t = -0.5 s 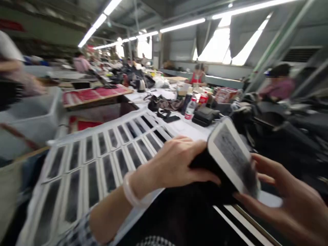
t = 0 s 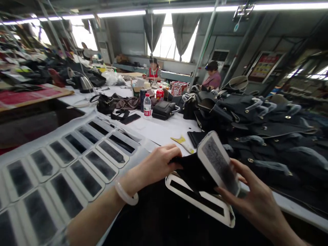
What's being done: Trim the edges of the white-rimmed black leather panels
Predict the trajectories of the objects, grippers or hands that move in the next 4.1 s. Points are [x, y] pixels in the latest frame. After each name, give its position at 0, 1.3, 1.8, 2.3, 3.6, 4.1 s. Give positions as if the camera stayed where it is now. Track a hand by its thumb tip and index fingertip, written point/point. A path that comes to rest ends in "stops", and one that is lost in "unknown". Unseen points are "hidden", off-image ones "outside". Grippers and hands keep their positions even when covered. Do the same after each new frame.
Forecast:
white-rimmed black leather panel: [219, 165] [195, 188] [188, 186] [181, 185] [175, 185] [190, 186]
black leather bag body with cream edging: [197, 208] [182, 201] [177, 200] [170, 199] [166, 194] [181, 198]
left hand: [180, 166]/[179, 162] [164, 173]/[170, 178] unknown
right hand: [220, 184]/[229, 160] [204, 196]/[200, 177] unknown

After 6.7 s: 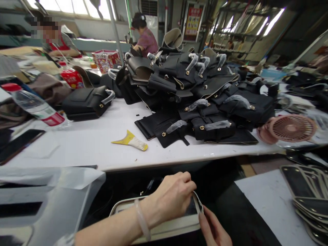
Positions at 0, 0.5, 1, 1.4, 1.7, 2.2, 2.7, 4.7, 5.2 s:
white-rimmed black leather panel: [156, 220] [159, 218] [161, 216] [161, 215] [163, 215] [161, 215] [161, 214] [161, 215] [146, 217]
black leather bag body with cream edging: [159, 239] [177, 236] [179, 234] [181, 237] [183, 238] [184, 237] [182, 237] [148, 194] outside
left hand: [188, 193]/[189, 197] [191, 192]/[198, 198] [190, 192]/[197, 199] [194, 198]/[196, 199] [193, 197]/[195, 199] [192, 196]/[194, 198] [190, 195]/[193, 198] [110, 212]/[133, 204] [130, 197]/[136, 204]

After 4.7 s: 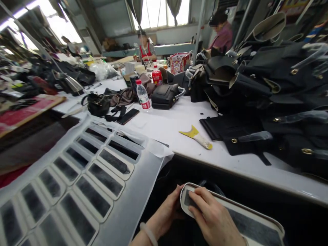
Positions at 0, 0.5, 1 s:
white-rimmed black leather panel: [233, 220] [206, 210] [204, 210]
black leather bag body with cream edging: [210, 191] [192, 226] [191, 227]
left hand: [177, 186]/[191, 191] [185, 183]/[191, 193] [182, 182]/[190, 192]
right hand: [194, 205]/[187, 197] [185, 185]/[185, 193] [185, 186]/[186, 194]

